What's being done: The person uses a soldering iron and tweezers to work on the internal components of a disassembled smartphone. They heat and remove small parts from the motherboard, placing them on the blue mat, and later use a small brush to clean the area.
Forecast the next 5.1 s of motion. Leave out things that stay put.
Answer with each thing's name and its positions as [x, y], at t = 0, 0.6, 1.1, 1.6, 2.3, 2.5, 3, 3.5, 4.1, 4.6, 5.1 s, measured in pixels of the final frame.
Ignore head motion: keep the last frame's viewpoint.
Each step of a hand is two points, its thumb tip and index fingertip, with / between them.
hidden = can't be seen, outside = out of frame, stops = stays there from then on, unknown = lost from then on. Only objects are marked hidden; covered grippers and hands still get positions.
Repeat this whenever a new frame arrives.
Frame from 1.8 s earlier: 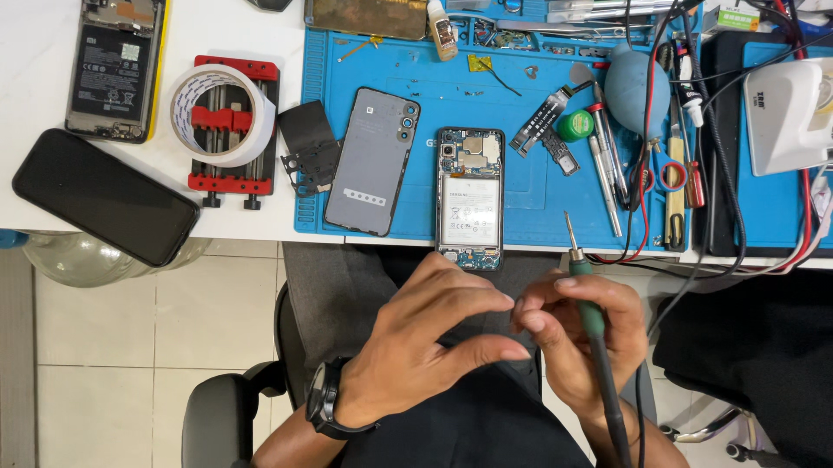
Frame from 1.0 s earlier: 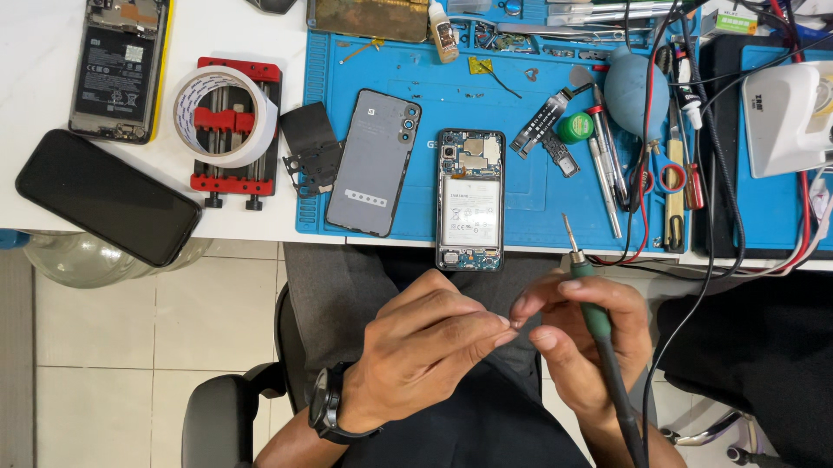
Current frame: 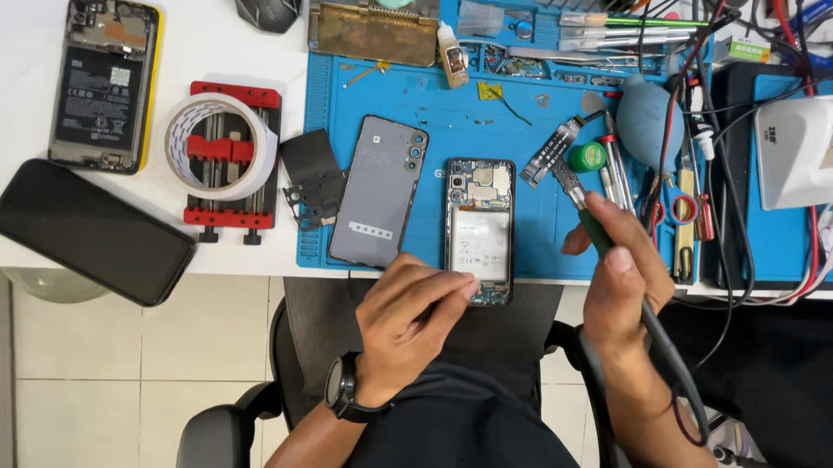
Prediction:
green-handled soldering iron: [609, 250] [595, 184] [601, 177] [602, 181] [630, 189] stops
grey phone back cover: [379, 192] [379, 192] [379, 192] [366, 137] [389, 110] stops
left hand: [469, 289]/[468, 279] [456, 239]/[452, 224] [456, 238]/[453, 227] [518, 176]/[502, 159] outside outside outside outside outside outside/[520, 2] outside
right hand: [619, 254]/[596, 201] [586, 166]/[596, 154] [592, 153]/[604, 140] [587, 147]/[603, 128] [618, 156]/[632, 135] stops

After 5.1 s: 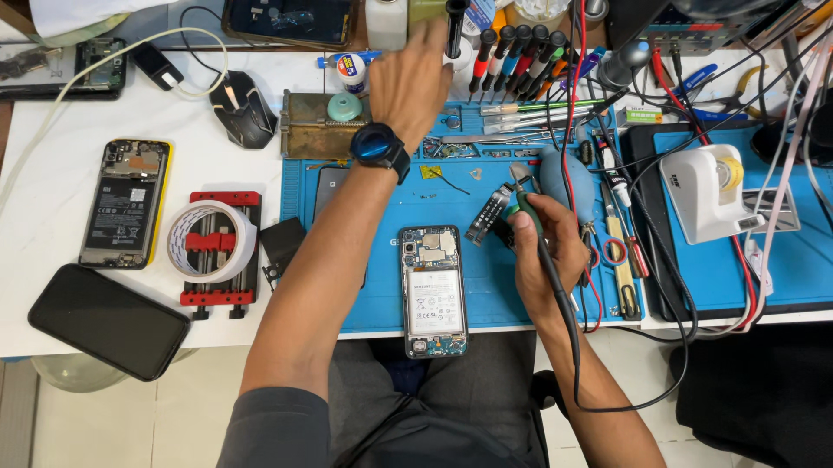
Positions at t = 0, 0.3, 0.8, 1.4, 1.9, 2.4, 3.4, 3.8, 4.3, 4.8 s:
green-handled soldering iron: [538, 238] [537, 239] [495, 150] [466, 60] [459, 62] [465, 62] [461, 65] [472, 65] [464, 78] [462, 94]
left hand: [441, 63]/[434, 31] [464, 70]/outside [448, 70]/outside [440, 51]/[436, 10] [441, 46]/[435, 13] [445, 52]/[437, 6] [450, 50]/[442, 12] [442, 54]/outside [439, 58]/outside [448, 85]/outside
right hand: [523, 217]/[533, 197] [524, 218]/[533, 199] [467, 149]/[471, 144] [451, 75]/[454, 66] [433, 69]/[448, 68] [454, 76]/[455, 69] [457, 75]/[458, 69] [469, 89]/[463, 72] [475, 91]/[461, 88] [478, 107]/[458, 104]

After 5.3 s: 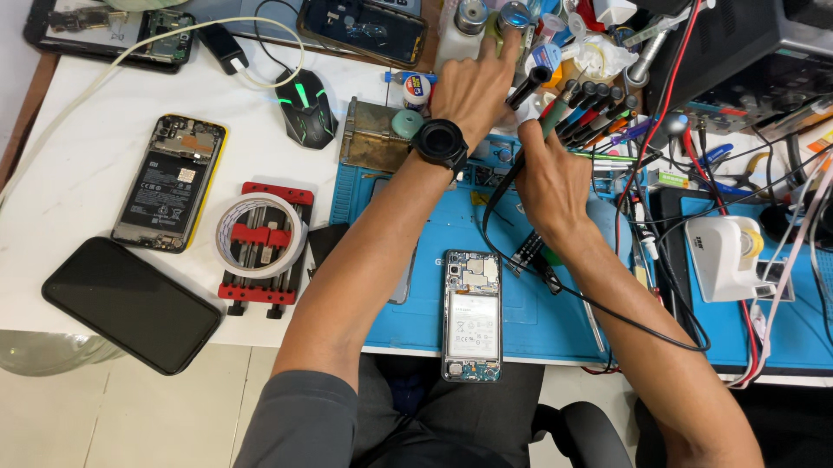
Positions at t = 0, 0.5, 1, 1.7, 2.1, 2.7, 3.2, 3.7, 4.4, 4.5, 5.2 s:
green-handled soldering iron: [539, 130] [544, 146] [538, 147] [539, 182] [497, 133] [607, 172] [593, 169] [604, 197] [549, 348] [546, 349] [542, 347]
left hand: [502, 77]/[511, 28] [495, 70]/[507, 25] [521, 121]/[502, 132] [489, 150]/[495, 149] [477, 152]/[490, 157] [490, 175]/[497, 169] [490, 175]/[497, 169] [493, 175]/[500, 174] [462, 331]/[464, 328] stops
right hand: [543, 157]/[532, 145] [540, 162]/[535, 156] [537, 165]/[525, 160] [517, 178]/[512, 169] [481, 147]/[480, 113] [566, 158]/[552, 150] [544, 159]/[532, 153] [574, 181]/[560, 169] [520, 334]/[514, 325] stops

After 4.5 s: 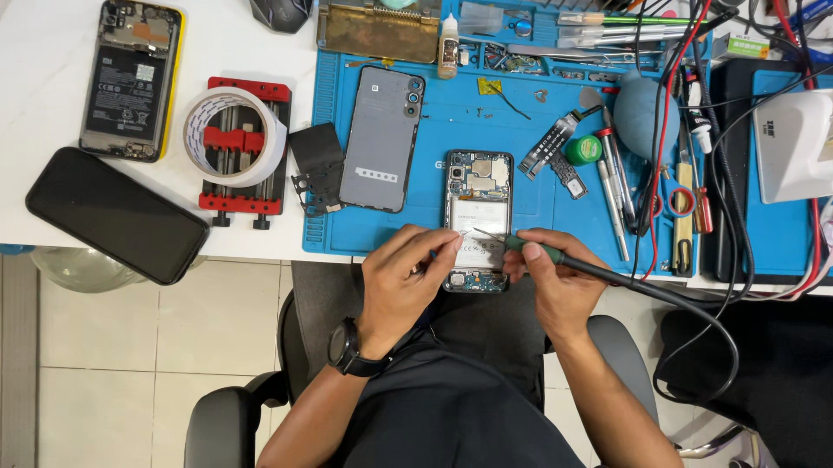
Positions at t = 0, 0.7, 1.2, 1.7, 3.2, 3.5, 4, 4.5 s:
green-handled soldering iron: [557, 257] [552, 256] [550, 257] [561, 256] [495, 330] [499, 323] [496, 320] [512, 292]
left hand: [457, 239]/[458, 238] [455, 235]/[456, 235] [457, 236]/[458, 236] [438, 203]/[428, 193] [351, 247]/[335, 210] [351, 244]/[339, 211] [370, 260]/[380, 240] [460, 316]/[448, 310]
right hand: [523, 239]/[519, 230] [522, 241]/[517, 231] [518, 243]/[512, 235] [545, 246]/[533, 226] [452, 319]/[463, 305] [447, 329]/[474, 292] [456, 324]/[476, 300] [473, 305]/[489, 271]

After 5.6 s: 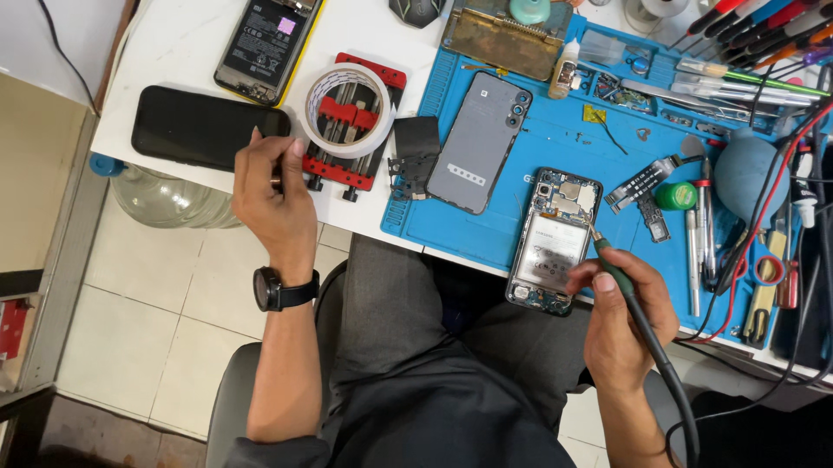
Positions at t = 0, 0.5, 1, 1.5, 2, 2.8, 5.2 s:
green-handled soldering iron: [627, 291] [611, 292] [600, 295] [598, 294] [599, 295] [598, 294] hidden
small spool of thin wire: [277, 178] [474, 277] [481, 266] [486, 271] [486, 271] [487, 272] [491, 278]
left hand: [295, 143]/[294, 146] [515, 257]/[513, 254] [515, 245]/[513, 238] [518, 251]/[514, 241] [518, 250]/[512, 241] [518, 250]/[513, 242] [528, 252]/[531, 248]
right hand: [603, 279]/[610, 253] [591, 282]/[584, 269] [586, 277]/[582, 273] stops

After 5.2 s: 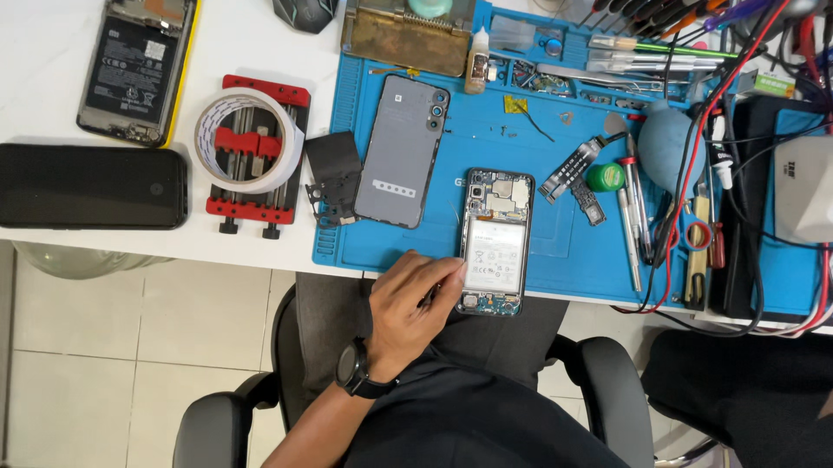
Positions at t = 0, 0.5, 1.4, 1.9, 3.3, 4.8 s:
green-handled soldering iron: hidden hidden [581, 322] [584, 280] [548, 282] [548, 277]
left hand: [461, 265]/[463, 262] [470, 270]/[470, 264] [525, 327]/[520, 324] [523, 294]/[516, 299] [505, 219]/[502, 225] [506, 218]/[503, 222]

